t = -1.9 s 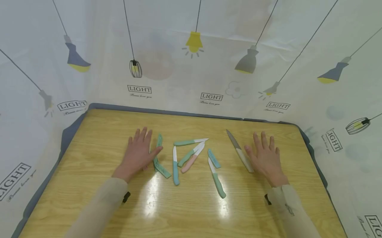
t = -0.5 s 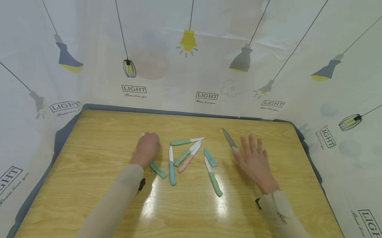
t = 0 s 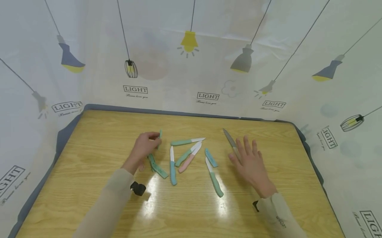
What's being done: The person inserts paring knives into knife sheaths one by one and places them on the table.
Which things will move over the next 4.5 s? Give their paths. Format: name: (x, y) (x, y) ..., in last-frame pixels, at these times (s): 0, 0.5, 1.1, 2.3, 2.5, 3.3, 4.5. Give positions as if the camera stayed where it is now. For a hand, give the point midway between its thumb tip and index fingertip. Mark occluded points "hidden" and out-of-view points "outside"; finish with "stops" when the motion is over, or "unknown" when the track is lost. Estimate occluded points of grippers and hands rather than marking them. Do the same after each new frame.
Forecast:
green knife sheath: (160, 137) (163, 140) (164, 142) (167, 145) (167, 145) (170, 146) (178, 148)
green-handled paring knife: (213, 177) (213, 177) (213, 177) (214, 177) (214, 177) (217, 175) (201, 170)
left hand: (163, 136) (166, 137) (167, 138) (171, 141) (171, 141) (174, 141) (181, 143)
right hand: (232, 146) (225, 152) (217, 165) (214, 176) (214, 176) (214, 170) (201, 170)

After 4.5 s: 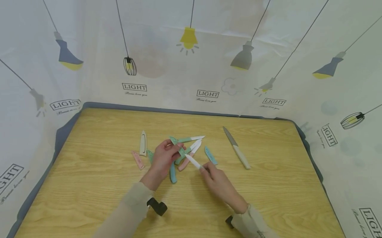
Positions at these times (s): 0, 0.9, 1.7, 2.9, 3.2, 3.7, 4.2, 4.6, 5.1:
green-handled paring knife: (201, 169) (198, 168) (195, 166) (193, 164) (193, 162) (192, 161) stops
left hand: (181, 141) (182, 142) (183, 142) (184, 143) stops
right hand: (201, 168) (197, 168) (195, 167) (193, 164) (192, 163) (191, 161) (190, 160) (190, 160) (193, 163)

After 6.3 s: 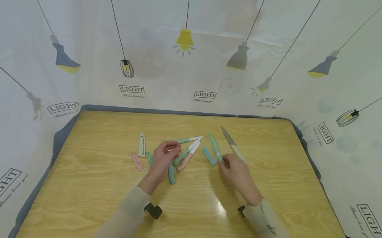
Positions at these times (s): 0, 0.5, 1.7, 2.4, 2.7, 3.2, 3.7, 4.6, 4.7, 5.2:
green knife sheath: (214, 143) (238, 140) (249, 138) stops
green-handled paring knife: (219, 156) (242, 153) (252, 149) stops
cream knife sheath: (141, 145) (141, 145) (141, 145) (141, 145) (141, 145) (141, 145) (143, 144) (144, 141) (144, 140) (149, 131)
left hand: (180, 144) (167, 143) (141, 140) (140, 137) (144, 135) (146, 135) (147, 141) (145, 141) (146, 140) (152, 130)
right hand: (219, 159) (239, 154) (250, 152) (251, 150) (250, 148) (248, 147) (246, 148) (244, 149) stops

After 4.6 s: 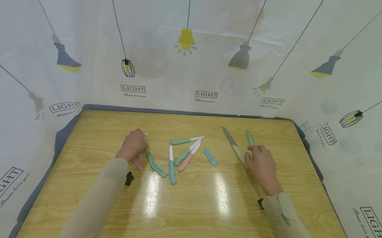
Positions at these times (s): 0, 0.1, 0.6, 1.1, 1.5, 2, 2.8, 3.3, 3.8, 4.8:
cream knife sheath: (144, 141) (145, 139) (150, 131) (155, 136) (156, 138) (158, 140) (162, 142) (165, 142) (169, 140) (169, 137)
cream-handled steel knife: (236, 147) (236, 147) (236, 147) (236, 147) (236, 147) (235, 148) (236, 148) (229, 149) (224, 156) (213, 166)
left hand: (146, 141) (147, 140) (152, 130) (158, 132) (157, 132) (160, 135) (163, 136) (167, 135) (170, 135) (170, 132)
right hand: (246, 149) (246, 149) (243, 149) (241, 148) (237, 146) (236, 150) (237, 151) (230, 151) (221, 156) (211, 168)

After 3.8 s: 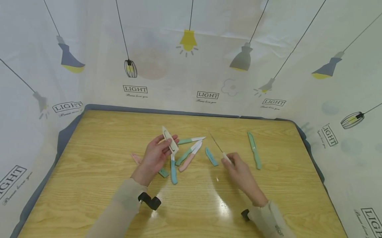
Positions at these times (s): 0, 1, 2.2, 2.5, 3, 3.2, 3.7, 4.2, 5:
cream-handled steel knife: (225, 156) (214, 166) (207, 169) (205, 168) (203, 167) (201, 166) (200, 165) (198, 164) (197, 162)
left hand: (171, 135) (171, 132) (174, 132) (175, 132) (175, 134) (177, 135) stops
right hand: (223, 156) (212, 168) (206, 171) (204, 169) (202, 168) (201, 167) (200, 166) (198, 164) (196, 161)

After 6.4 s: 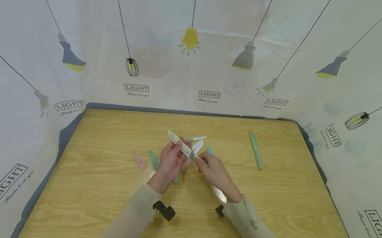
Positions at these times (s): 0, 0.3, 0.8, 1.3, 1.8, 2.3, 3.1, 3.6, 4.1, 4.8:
cream knife sheath: (180, 144) (181, 144) (182, 145) (184, 144) (199, 143) (235, 137) (242, 138) stops
cream-handled steel knife: (196, 159) (196, 158) (196, 157) (196, 156) (206, 159) (238, 152) (245, 151) stops
left hand: (183, 138) (184, 138) (185, 139) (187, 139) (199, 139) (172, 138) (152, 141) (152, 145) (159, 152) (163, 164)
right hand: (196, 159) (196, 158) (195, 157) (196, 158) (208, 161) (237, 156) (243, 155) (243, 154) (241, 150) (239, 152)

